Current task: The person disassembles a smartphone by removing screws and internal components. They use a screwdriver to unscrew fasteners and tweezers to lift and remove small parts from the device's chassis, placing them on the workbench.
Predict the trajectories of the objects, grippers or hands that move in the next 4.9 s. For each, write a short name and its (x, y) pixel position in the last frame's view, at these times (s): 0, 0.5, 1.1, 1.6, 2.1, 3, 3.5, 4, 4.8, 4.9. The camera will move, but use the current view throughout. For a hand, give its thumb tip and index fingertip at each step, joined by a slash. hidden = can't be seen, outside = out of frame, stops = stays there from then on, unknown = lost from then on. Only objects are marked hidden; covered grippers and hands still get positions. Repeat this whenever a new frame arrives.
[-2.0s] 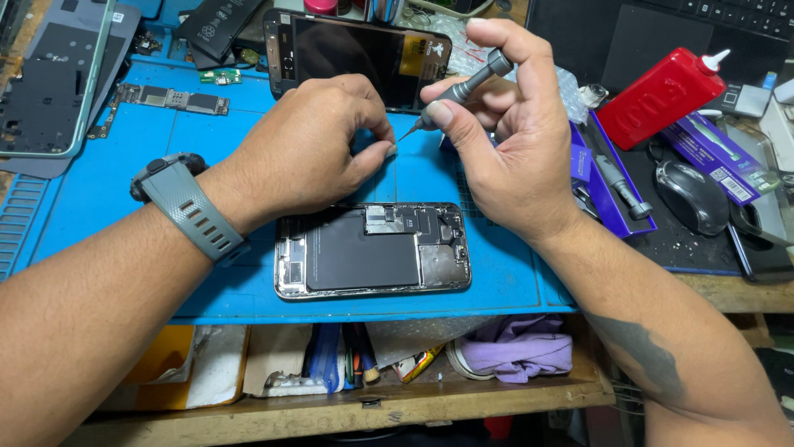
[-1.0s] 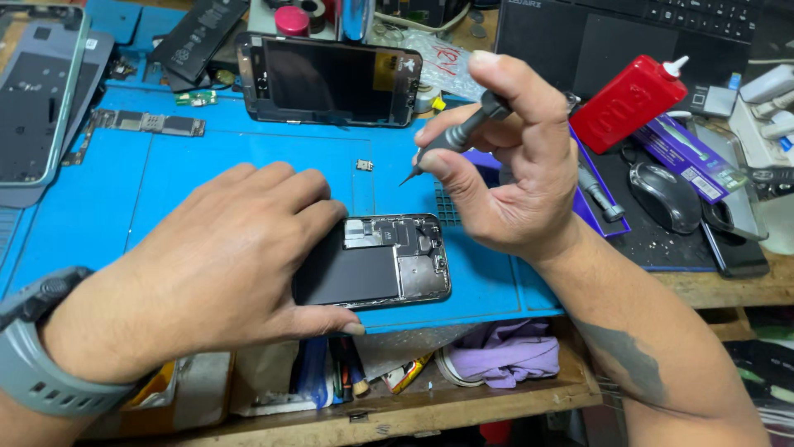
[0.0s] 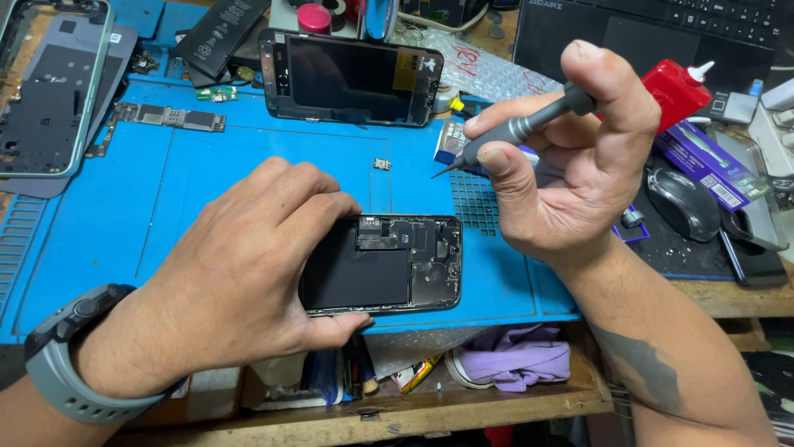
grey precision screwdriver: (515, 130) (490, 146) (453, 163) (410, 227) (399, 230) (400, 235) (400, 237) (401, 229) (401, 219) (400, 219)
opened smartphone chassis with battery: (366, 263) (359, 262) (345, 265) stops
left hand: (358, 324)/(346, 210) (355, 321)/(339, 215) (337, 327)/(321, 224) (337, 271)/(330, 222) (345, 262)/(349, 234) (343, 256)/(340, 238) (342, 261)/(340, 238) (344, 261)/(341, 241) (336, 259)/(339, 238) (336, 260)/(339, 240)
right hand: (484, 156)/(583, 78) (461, 173)/(543, 75) (429, 188)/(472, 101) (398, 248)/(424, 193) (389, 253)/(404, 206) (387, 255)/(406, 211) (389, 253)/(407, 213) (394, 249)/(413, 209) (394, 240)/(413, 195) (392, 240)/(412, 193)

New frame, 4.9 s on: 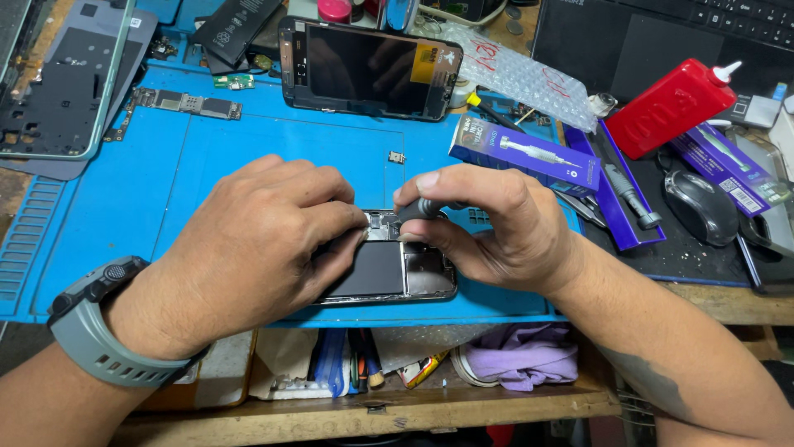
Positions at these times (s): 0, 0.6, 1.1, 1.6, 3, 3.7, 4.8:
grey precision screwdriver: (421, 209) (431, 199) (505, 161) (419, 291) (414, 326) (435, 289) (432, 288)
long silver metal cover plate: (380, 235) (381, 234) (379, 233) (386, 283) hidden (376, 290) (369, 292)
left hand: (352, 249)/(356, 228) (362, 254)/(359, 228) (356, 250)/(354, 232) (360, 301)/(370, 281) (348, 329)/(341, 297) (373, 301)/(370, 276) (351, 307)/(346, 285)
right hand: (410, 230)/(436, 182) (416, 223)/(446, 163) (461, 176)/(517, 120) (398, 323)/(393, 261) (374, 317)/(380, 287) (399, 280)/(399, 260) (394, 285)/(397, 263)

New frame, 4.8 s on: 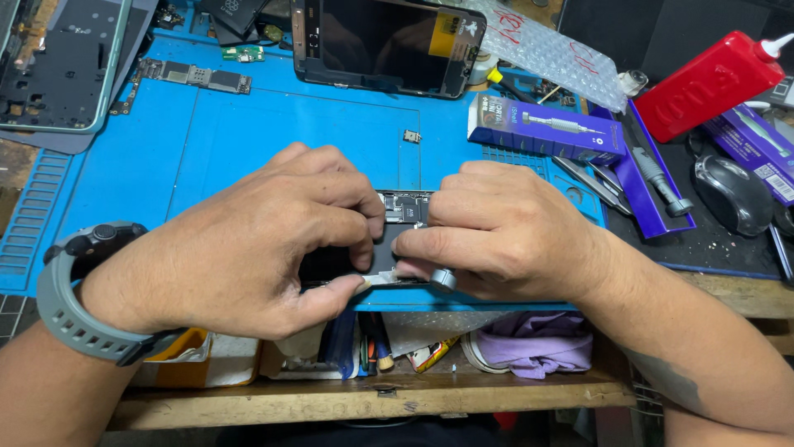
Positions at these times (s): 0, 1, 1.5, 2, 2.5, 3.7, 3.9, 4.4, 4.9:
grey precision screwdriver: (443, 277) (431, 289) (413, 296) (414, 278) (463, 233) (571, 118) (548, 134) (547, 144) (515, 185)
opened smartphone chassis with battery: (382, 241) (379, 239) (366, 242) (375, 240) (374, 243) (366, 228) (365, 228) (361, 226) (359, 231)
long silver metal cover plate: (378, 279) (371, 269) (364, 267) (366, 245) hidden (412, 141) stops
left hand: (359, 295)/(354, 272) (348, 285)/(354, 251) (344, 241)/(353, 213) (355, 270)/(354, 228) (372, 254)/(374, 197) (363, 288)/(364, 188) (364, 288)/(366, 191) (362, 286)/(356, 192) (371, 289)/(365, 167)
right hand: (403, 273)/(407, 250) (408, 262)/(389, 244) (394, 272)/(386, 252) (387, 255)/(395, 237) (421, 201)/(431, 183) (566, 131)/(639, 76) (545, 152)/(604, 66) (532, 171)/(599, 97) (492, 209)/(523, 147)

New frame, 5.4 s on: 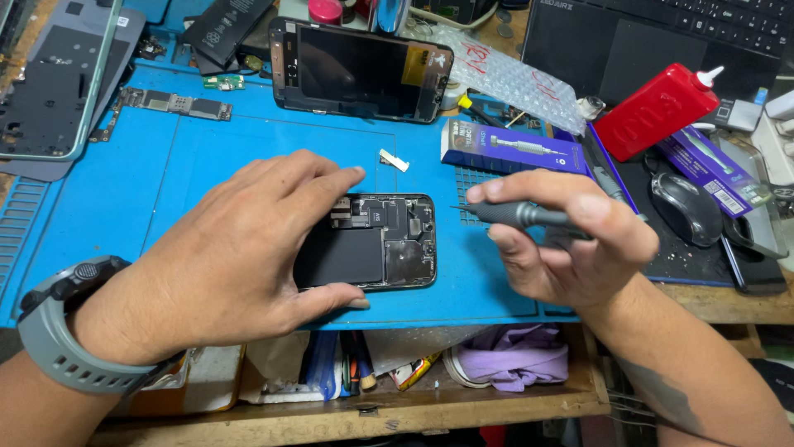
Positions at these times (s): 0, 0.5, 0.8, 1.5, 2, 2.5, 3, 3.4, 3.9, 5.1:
grey precision screwdriver: (524, 215) (531, 225) (513, 223) (435, 189) (424, 191) (417, 190) (413, 190) (413, 186) stops
opened smartphone chassis with battery: (344, 242) (347, 242) (343, 247) (341, 256) stops
left hand: (355, 305)/(352, 176) (360, 308)/(364, 190) (356, 308)/(359, 194) (359, 310)/(351, 203) (361, 316)/(350, 209) (362, 318)/(349, 209) (362, 317)/(349, 209) (359, 318)/(349, 210) (360, 315)/(349, 209) (359, 329)/(378, 205)
right hand: (494, 227)/(566, 195) (508, 236)/(535, 203) (496, 231)/(530, 187) (426, 212)/(459, 148) (411, 214)/(432, 153) (401, 222)/(419, 151) (405, 221)/(415, 147) (410, 221)/(414, 148) (433, 217)/(419, 144) (417, 222)/(421, 135)

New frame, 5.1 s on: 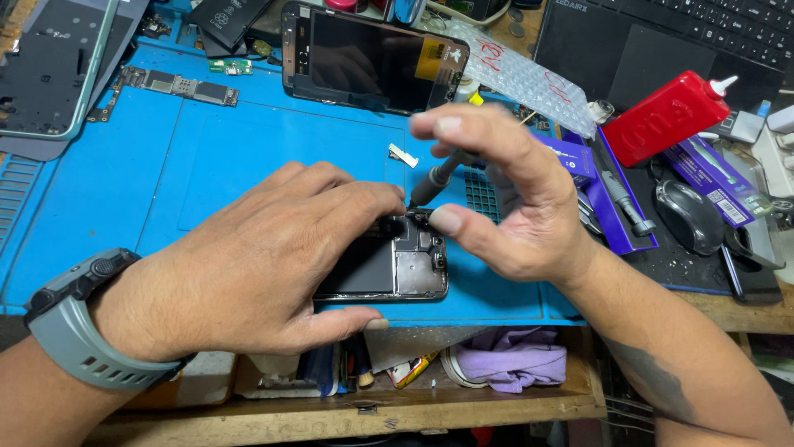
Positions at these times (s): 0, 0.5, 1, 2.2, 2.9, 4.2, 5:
grey precision screwdriver: (437, 178) (436, 180) (438, 169) (481, 148) (514, 151) (468, 161) (492, 148)
long silver metal cover plate: (403, 154) (403, 154) (403, 154) (403, 154) (416, 157) (419, 166) (417, 154)
left hand: (371, 325)/(396, 200) (370, 328)/(411, 212) (375, 334)/(416, 209) (371, 233)/(370, 210) (393, 163)/(395, 151) (387, 168)/(400, 155) (393, 163)/(407, 151)
right hand: (437, 220)/(448, 130) (431, 212)/(445, 132) (428, 200)/(451, 109) (460, 182)/(531, 100) (485, 174)/(558, 108) (445, 173)/(485, 127) (467, 168)/(523, 111)

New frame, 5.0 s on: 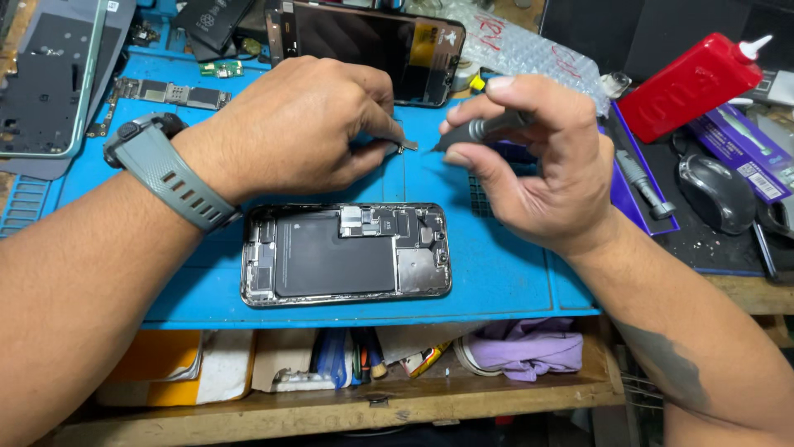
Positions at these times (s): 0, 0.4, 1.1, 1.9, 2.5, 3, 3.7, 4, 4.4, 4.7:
grey precision screwdriver: (476, 130) (473, 172) (483, 175) (480, 187) (464, 193) (461, 175) (462, 173) (461, 174) (459, 169) (454, 169)
left hand: (381, 156)/(395, 143) (393, 154)/(392, 139) (389, 308)/(362, 197) (391, 320)/(383, 190) (392, 316)/(382, 192) (390, 314)/(378, 199) stops
right hand: (454, 154)/(503, 89) (457, 196)/(497, 117) (466, 202)/(513, 135) (461, 208)/(505, 154) (439, 218)/(478, 163) (443, 200)/(467, 137) (443, 201)/(467, 135) (441, 202)/(465, 136) (435, 214)/(461, 137) (439, 194)/(448, 129)

